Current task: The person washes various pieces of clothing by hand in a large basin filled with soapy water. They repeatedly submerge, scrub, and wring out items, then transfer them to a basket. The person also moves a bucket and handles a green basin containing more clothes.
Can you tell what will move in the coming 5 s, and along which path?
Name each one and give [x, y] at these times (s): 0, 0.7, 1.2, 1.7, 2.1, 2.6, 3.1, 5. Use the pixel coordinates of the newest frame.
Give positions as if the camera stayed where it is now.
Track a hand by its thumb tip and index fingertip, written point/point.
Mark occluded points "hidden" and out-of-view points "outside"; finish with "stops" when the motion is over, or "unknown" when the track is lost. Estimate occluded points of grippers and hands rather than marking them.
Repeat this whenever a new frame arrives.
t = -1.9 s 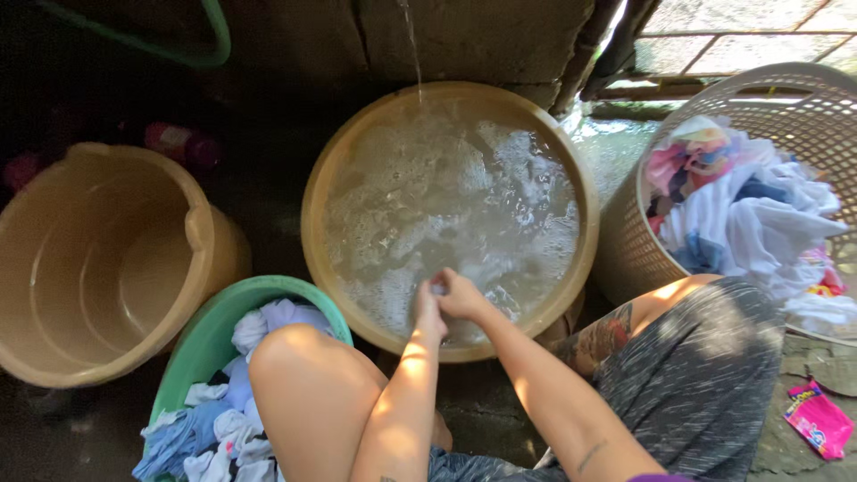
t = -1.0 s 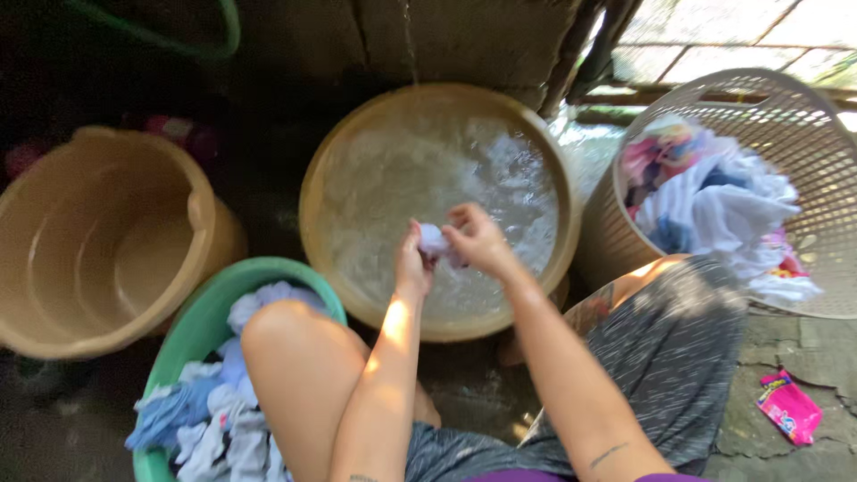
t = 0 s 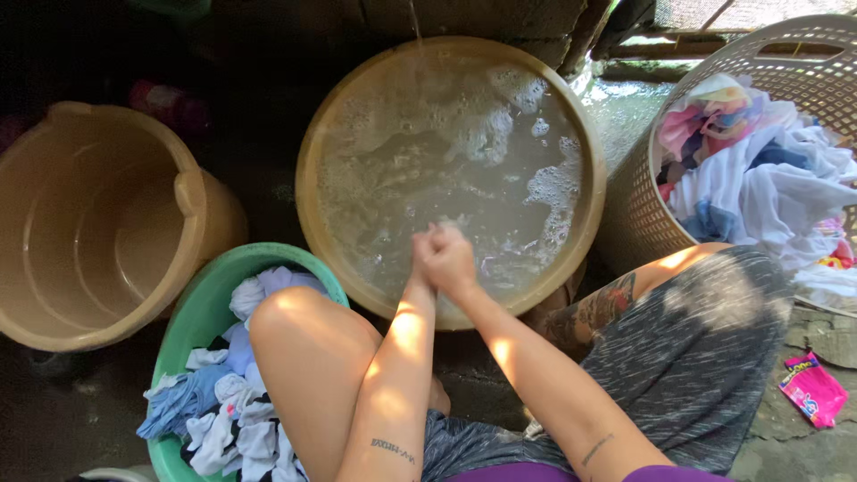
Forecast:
small white and black sock: [445, 228] [455, 230] [446, 243] [456, 241] [456, 239] [459, 245] [437, 234] hidden
left hand: [432, 217]/[447, 231] [454, 229]/[447, 235] [428, 236]/[433, 235] [442, 242]/[436, 231] [446, 248]/[457, 237] [446, 237]/[462, 236] [434, 243]/[427, 243] [514, 211]/[488, 181]
right hand: [432, 238]/[436, 244] [462, 218]/[458, 227] [459, 242]/[459, 223] [474, 245]/[462, 242] [471, 225]/[459, 223] [463, 235]/[459, 216] [451, 261]/[457, 257] [533, 191]/[539, 183]

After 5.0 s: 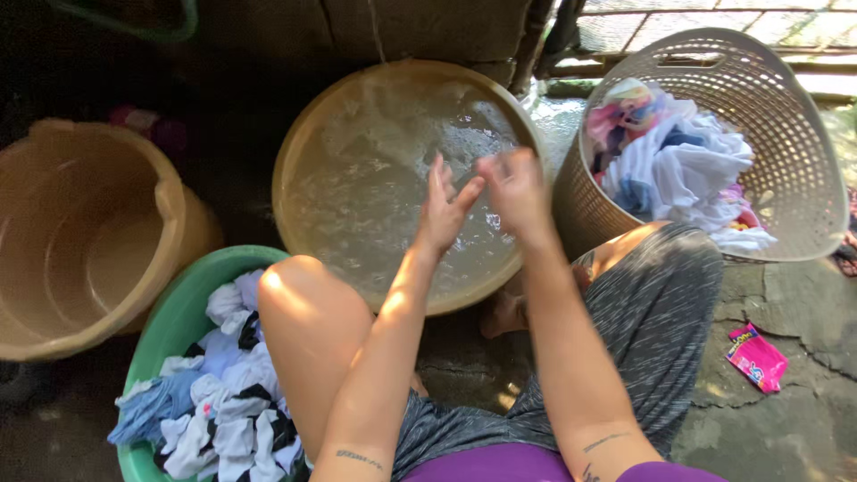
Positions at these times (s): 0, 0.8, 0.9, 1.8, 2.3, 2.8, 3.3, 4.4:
small white underwear: hidden [283, 292] [290, 291] [208, 270] [401, 197] [416, 238] [432, 236] [408, 223]
left hand: [473, 188]/[450, 168] [310, 279]/[291, 269] [317, 297]/[285, 279] [200, 273]/[191, 275] [355, 192]/[359, 189] [402, 245]/[385, 242] [423, 210]/[426, 220] [356, 208]/[346, 203]
right hand: [486, 166]/[492, 161] [399, 236]/[395, 222] [394, 249]/[390, 238] [360, 238]/[353, 226] [472, 192]/[478, 186] [439, 237]/[443, 243] [434, 206]/[436, 208] [450, 199]/[440, 177]

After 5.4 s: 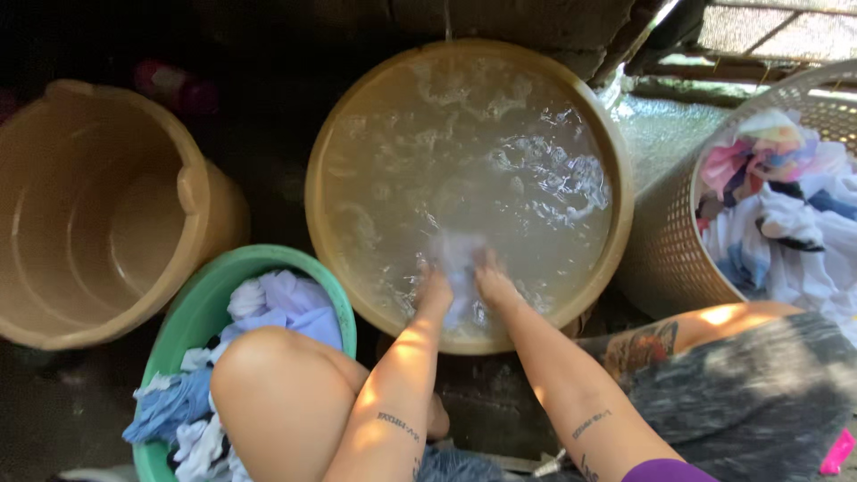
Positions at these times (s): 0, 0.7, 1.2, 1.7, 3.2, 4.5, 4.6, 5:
small white underwear: [459, 268] [532, 380] [489, 238] [479, 339] hidden outside outside hidden
left hand: [440, 278]/[436, 261] [422, 231]/[438, 65] [457, 290]/[456, 254] [490, 290]/[485, 267] [540, 320]/[538, 313] [615, 325]/[600, 323] [609, 314]/[593, 306] [355, 328]/[343, 315]
right hand: [474, 276]/[468, 252] [642, 310]/[667, 74] [485, 285]/[487, 284] [481, 284]/[470, 273] [463, 241]/[446, 236] [636, 277]/[666, 232] [593, 274]/[600, 243] [345, 335]/[324, 308]

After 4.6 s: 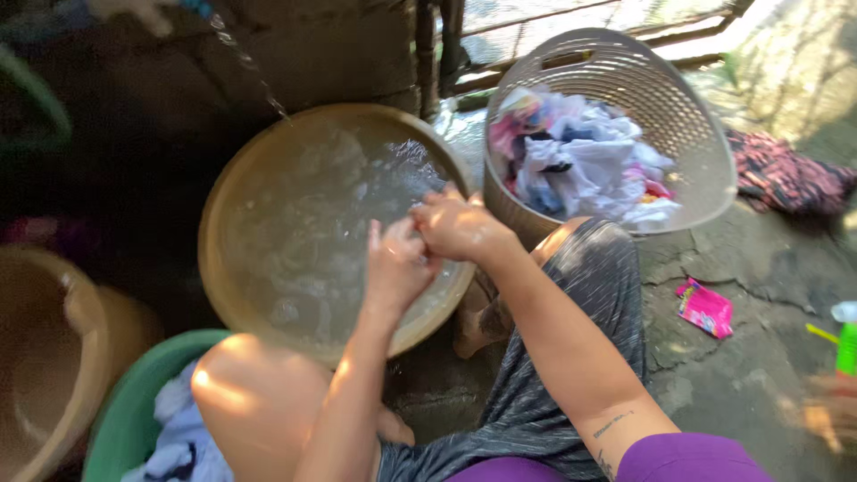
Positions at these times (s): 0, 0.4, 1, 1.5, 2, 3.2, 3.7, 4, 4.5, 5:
lavender garment: hidden hidden [202, 402] [215, 394] [151, 436] [342, 271] [376, 286] [344, 241] [378, 275] [366, 255]
bunch of white and black socks and small clothes: hidden hidden outside [209, 469] [176, 334] [349, 186] stops
left hand: [437, 250]/[426, 250] [227, 322]/[214, 316] [253, 472]/[190, 460] [208, 460]/[188, 457] [207, 311]/[167, 308] [378, 319]/[365, 310] [369, 290]/[362, 295] [270, 243]/[293, 207] [378, 246]/[391, 253] [304, 257]/[278, 265]
right hand: [419, 229]/[417, 208] [211, 320]/[189, 308] [250, 436]/[181, 437] [239, 429]/[214, 417] [198, 316]/[180, 284] [409, 325]/[404, 303] [388, 288]/[397, 278] [370, 210]/[369, 165] [386, 231]/[385, 214] [429, 185]/[429, 184]

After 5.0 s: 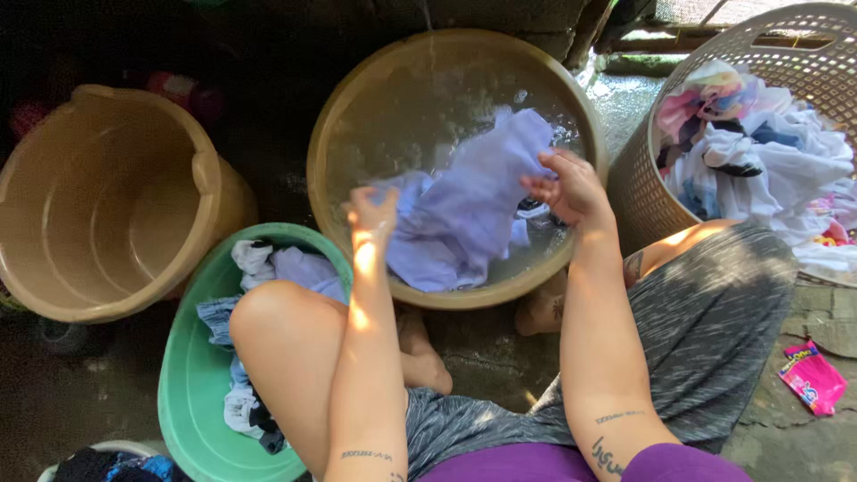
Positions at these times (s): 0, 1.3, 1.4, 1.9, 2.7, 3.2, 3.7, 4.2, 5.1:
lavender garment: [458, 208] [449, 184] [445, 193] [452, 210] [480, 200] [533, 220] [456, 247] [451, 202] [484, 214]
left hand: [397, 190]/[369, 190] [469, 254]/[457, 229] [467, 263]/[452, 238] [376, 190]/[379, 190] [479, 237]/[468, 222] [507, 304]/[504, 287] [411, 198]/[402, 226] [388, 178]/[382, 197] [458, 225]/[453, 207]
right hand: [550, 155]/[548, 154] [478, 252]/[466, 224] [479, 263]/[472, 238] [523, 224]/[535, 212] [455, 168]/[440, 168] [529, 164]/[517, 163] [440, 256]/[443, 256] [514, 127]/[525, 91] [504, 157]/[492, 165]

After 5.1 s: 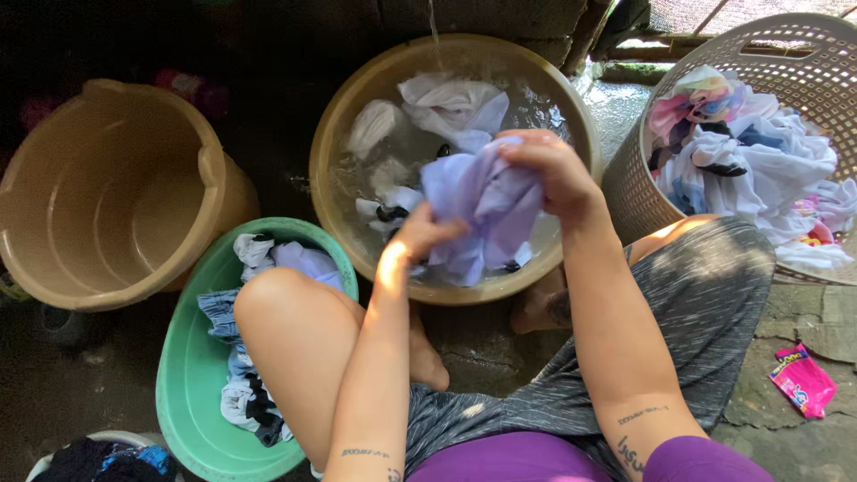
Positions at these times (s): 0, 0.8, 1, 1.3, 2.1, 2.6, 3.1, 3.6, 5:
lavender garment: [482, 208] [425, 223] [441, 210] [450, 207] [453, 226] [446, 203] [459, 198] [452, 211] [410, 218]
left hand: [456, 220]/[451, 203] [402, 199]/[418, 188] [422, 214]/[413, 195] [410, 193]/[427, 188] [454, 219]/[452, 196] [413, 192]/[434, 188] [408, 193]/[402, 192] [405, 181]/[418, 161] [433, 276]/[427, 253]
right hand: [503, 148]/[491, 157] [446, 246]/[446, 236] [486, 188]/[479, 174] [502, 203]/[499, 185] [468, 185]/[464, 183] [500, 161]/[483, 167] [528, 152]/[510, 127] [491, 175]/[486, 168] [466, 213]/[464, 197]

